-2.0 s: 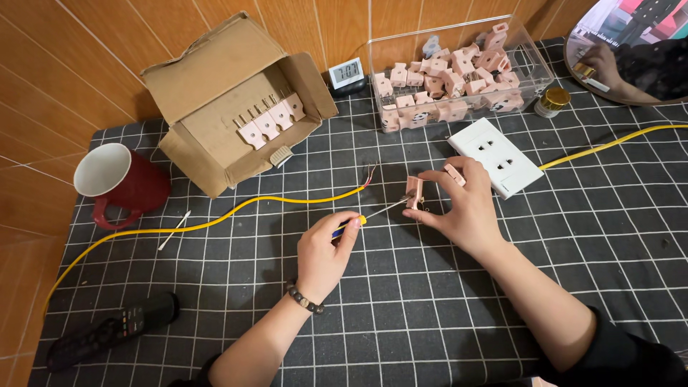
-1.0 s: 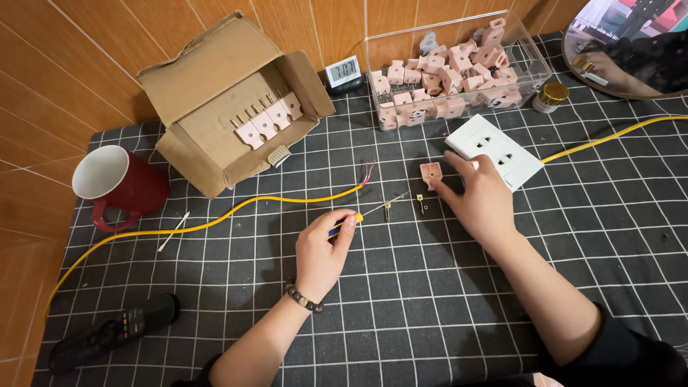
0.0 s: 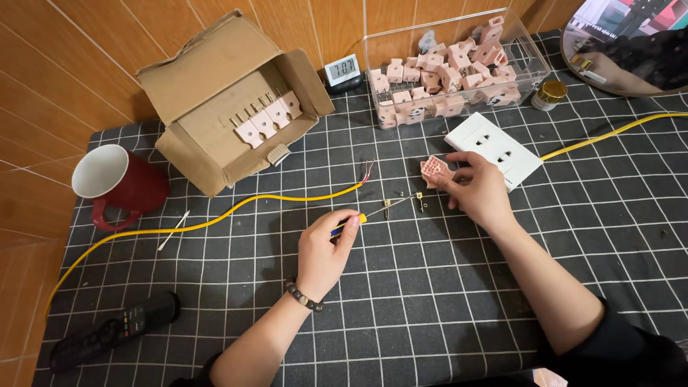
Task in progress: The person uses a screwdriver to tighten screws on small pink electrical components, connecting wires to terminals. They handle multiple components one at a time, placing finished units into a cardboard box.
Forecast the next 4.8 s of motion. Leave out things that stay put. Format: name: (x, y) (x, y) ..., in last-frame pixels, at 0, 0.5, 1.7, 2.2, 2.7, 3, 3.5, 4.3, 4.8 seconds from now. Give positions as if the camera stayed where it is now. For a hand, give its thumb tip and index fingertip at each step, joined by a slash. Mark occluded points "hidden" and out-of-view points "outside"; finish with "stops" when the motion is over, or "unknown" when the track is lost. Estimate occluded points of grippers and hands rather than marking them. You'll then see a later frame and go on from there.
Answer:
right hand: (434, 177)/(449, 160) (430, 176)/(443, 157) (427, 206)/(418, 203) (419, 199)/(414, 194) (418, 189)/(414, 184) (423, 186)/(418, 181) (421, 189)/(418, 187) (426, 189)/(424, 185) (427, 187)/(426, 184)

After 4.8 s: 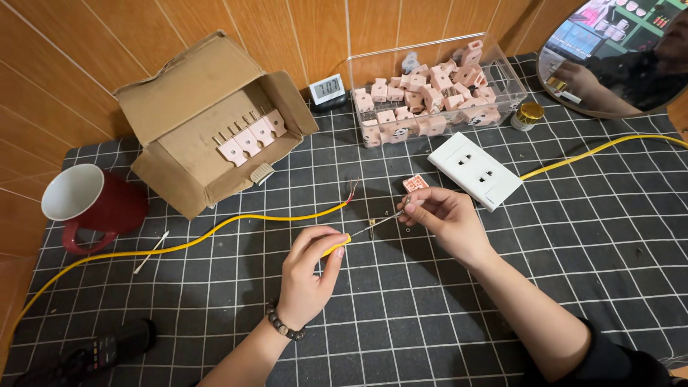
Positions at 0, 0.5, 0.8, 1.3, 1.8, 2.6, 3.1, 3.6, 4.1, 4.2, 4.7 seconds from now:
yellow and blue screwdriver: (348, 238) (346, 235) (343, 238) (344, 235) (343, 238) (344, 241) (341, 244) (339, 243) (330, 226) (332, 226) (336, 252)
brass plug pin with terminal screw: (402, 210) (401, 211) (399, 213) (400, 213) (400, 214) (399, 212) (400, 213) (391, 229) stops
left hand: (336, 248)/(348, 238) (337, 243)/(341, 229) (327, 236)/(336, 228) (339, 241)/(338, 221) (333, 238)/(340, 228) (330, 237)/(343, 235) (319, 234)/(336, 237) (317, 235)/(334, 237) (314, 230)/(323, 219) (317, 230)/(325, 217) (342, 245)/(342, 241)
right hand: (409, 208)/(407, 204) (402, 211)/(400, 206) (399, 213)/(397, 207) (402, 211)/(399, 206) (401, 213)/(399, 208) (401, 212)/(398, 208) (400, 214)/(398, 208) (395, 231)/(392, 225) (410, 264)/(416, 252) (408, 259)/(414, 252) (401, 239)/(401, 235)

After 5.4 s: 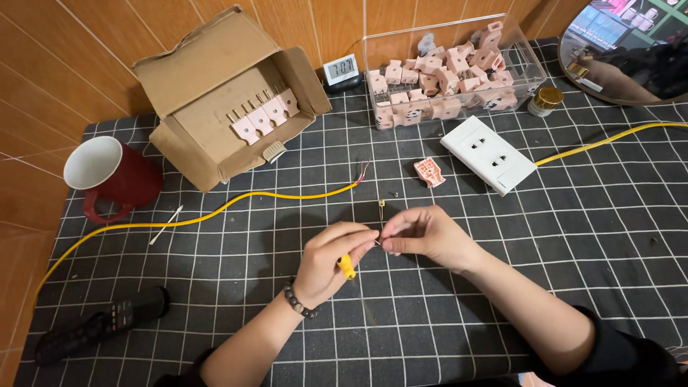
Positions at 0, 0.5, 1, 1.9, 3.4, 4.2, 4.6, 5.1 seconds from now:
yellow and blue screwdriver: (349, 273) (331, 271) (334, 273) (344, 274) (340, 271) (351, 211) (358, 224) (358, 226)
brass plug pin with terminal screw: (380, 241) (375, 231) (376, 231) (375, 230) (388, 253) (416, 193) (413, 199) (410, 200)
left hand: (371, 244)/(379, 232) (359, 237)/(367, 228) (362, 237)/(368, 228) (362, 237)/(367, 228) (377, 249)/(383, 244) (344, 221)/(348, 206) (357, 230)/(357, 220) (356, 230)/(355, 222)
right hand: (381, 251)/(380, 236) (392, 225)/(388, 214) (393, 225)/(391, 215) (384, 232)/(375, 216) (386, 243)/(382, 261) (418, 185)/(406, 191) (417, 188)/(405, 192) (413, 189)/(405, 192)

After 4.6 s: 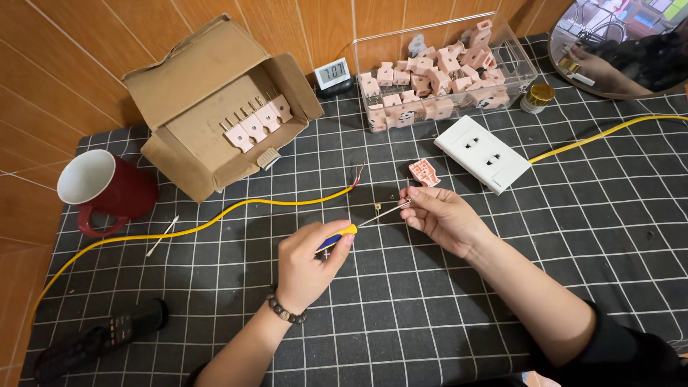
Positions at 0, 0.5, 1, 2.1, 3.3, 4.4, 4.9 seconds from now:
yellow and blue screwdriver: (353, 229) (352, 231) (352, 228) (378, 294) (358, 276) (352, 267) (342, 258)
brass plug pin with terminal screw: (407, 201) (404, 202) (403, 202) (382, 232) (385, 223) (382, 227) (382, 229)
left hand: (352, 235)/(351, 225) (350, 235)/(350, 226) (348, 235)/(348, 221) (390, 265)/(400, 252) (372, 243)/(377, 233) (367, 240)/(373, 232) (365, 238)/(367, 225)
right hand: (411, 190)/(399, 194) (407, 191)/(399, 194) (405, 192)/(399, 195) (390, 228)/(380, 238) (387, 217)/(380, 225) (377, 228)/(370, 234) (374, 233)/(368, 233)

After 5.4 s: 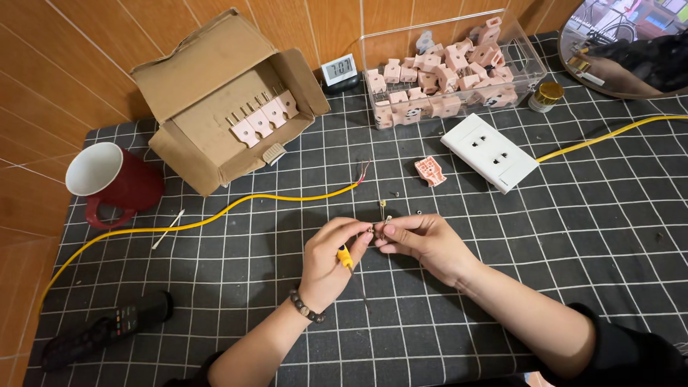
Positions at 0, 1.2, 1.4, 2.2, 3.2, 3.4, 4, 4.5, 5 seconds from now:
yellow and blue screwdriver: (348, 263) (354, 270) (340, 243) (345, 223) (350, 219) (351, 220) (351, 221) (346, 222) (354, 265)
brass plug pin with terminal screw: (386, 224) (388, 229) (397, 214) (410, 197) (410, 196) (409, 199) (411, 197) (409, 199) (386, 229)
left hand: (367, 235)/(371, 224) (371, 244)/(380, 237) (369, 239)/(358, 218) (330, 221)/(335, 221) (341, 222)/(344, 218) (346, 224)/(351, 215) (345, 222)/(352, 214) (345, 226)/(351, 215) (377, 247)/(377, 240)
right hand: (383, 227)/(375, 226) (386, 232)/(381, 225) (394, 216)/(390, 208) (410, 200)/(407, 190) (410, 197)/(409, 188) (410, 200)/(409, 193) (408, 201)/(409, 196) (405, 203)/(407, 198) (382, 233)/(383, 228)

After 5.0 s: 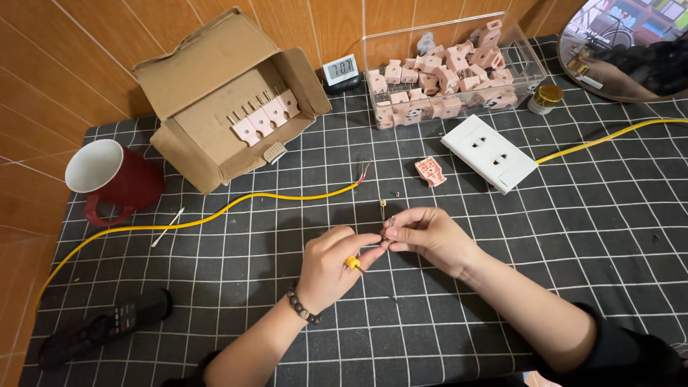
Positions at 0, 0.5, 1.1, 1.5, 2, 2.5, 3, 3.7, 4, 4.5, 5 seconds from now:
brass plug pin with terminal screw: (387, 229) (383, 234) (382, 236) (378, 238) (379, 239) (383, 235) (376, 242) (378, 235) (383, 231) (382, 233) (377, 238)
right hand: (384, 233)/(384, 228) (383, 238)/(383, 231) (382, 244)/(382, 230) (379, 244)/(377, 232) (379, 248)/(378, 241) (382, 245)/(381, 235) (378, 247)/(374, 241) (382, 238)/(381, 234) (382, 231)/(381, 229) (382, 233)/(381, 230) (380, 243)/(380, 234)

